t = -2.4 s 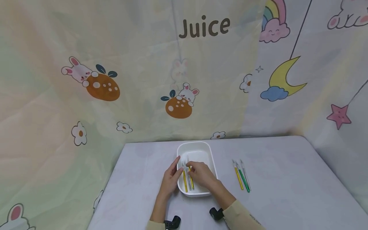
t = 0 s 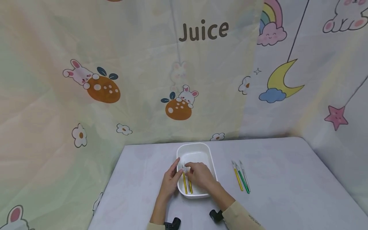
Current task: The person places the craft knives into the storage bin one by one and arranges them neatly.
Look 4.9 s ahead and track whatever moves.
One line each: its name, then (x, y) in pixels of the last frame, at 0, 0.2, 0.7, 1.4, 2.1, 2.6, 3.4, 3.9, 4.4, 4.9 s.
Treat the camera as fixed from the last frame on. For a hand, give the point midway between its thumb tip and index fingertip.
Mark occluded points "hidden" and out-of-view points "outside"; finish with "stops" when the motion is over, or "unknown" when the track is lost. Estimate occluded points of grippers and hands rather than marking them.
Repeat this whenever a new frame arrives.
right hand: (186, 171) (186, 166) (191, 164) (207, 157) (218, 154) (231, 154) (236, 157) (238, 159) (233, 169) (229, 176)

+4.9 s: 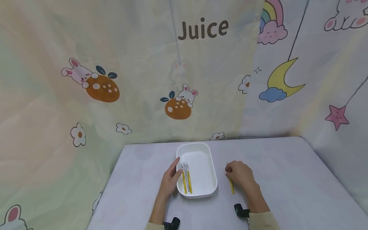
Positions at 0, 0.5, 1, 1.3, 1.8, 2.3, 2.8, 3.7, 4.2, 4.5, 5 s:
gold craft knife: (231, 180) (231, 179) (231, 176) (231, 173) (225, 169) (213, 169) (211, 168) (195, 170) (193, 171) (193, 173) (192, 178)
right hand: (229, 176) (229, 173) (227, 169) (228, 166) (221, 161) (210, 162) (208, 161) (193, 167) (191, 168) (191, 171) (190, 175)

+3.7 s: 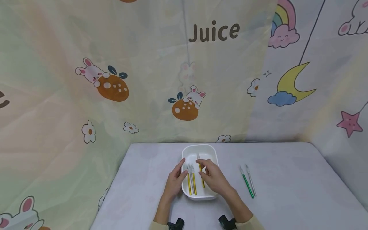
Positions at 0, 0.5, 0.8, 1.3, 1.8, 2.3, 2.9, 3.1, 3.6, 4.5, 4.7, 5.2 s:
gold craft knife: (201, 172) (199, 173) (199, 175) (198, 179) stops
right hand: (199, 168) (197, 169) (197, 172) (196, 176) (197, 179) (198, 180) (197, 176) (196, 175) (205, 162) (236, 163) (240, 168) (241, 171)

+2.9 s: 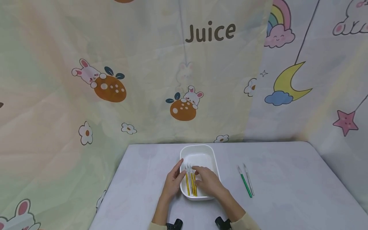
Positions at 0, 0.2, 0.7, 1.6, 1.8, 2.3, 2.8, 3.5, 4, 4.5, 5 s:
right hand: (195, 176) (195, 175) (203, 162) (234, 163) (238, 167) (239, 170) (240, 172) (236, 172) (236, 175) stops

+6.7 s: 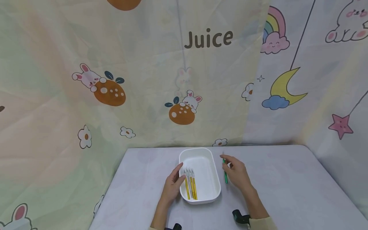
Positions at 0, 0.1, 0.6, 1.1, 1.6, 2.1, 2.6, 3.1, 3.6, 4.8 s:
green craft knife: (225, 169) (224, 169) (218, 167) (208, 169) (206, 169) (202, 173) (200, 175) (199, 175) (198, 180) (198, 184)
right hand: (224, 161) (222, 161) (217, 160) (207, 163) (205, 164) (199, 167) (198, 169) (196, 169) (195, 174) (194, 176)

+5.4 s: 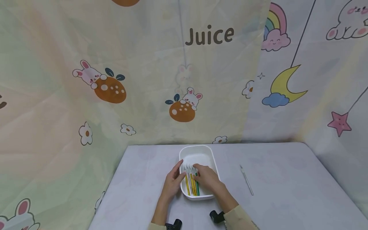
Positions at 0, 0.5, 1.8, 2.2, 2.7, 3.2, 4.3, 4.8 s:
right hand: (194, 173) (194, 173) (209, 159) (216, 156) (225, 155) (229, 156) (238, 164) (240, 167)

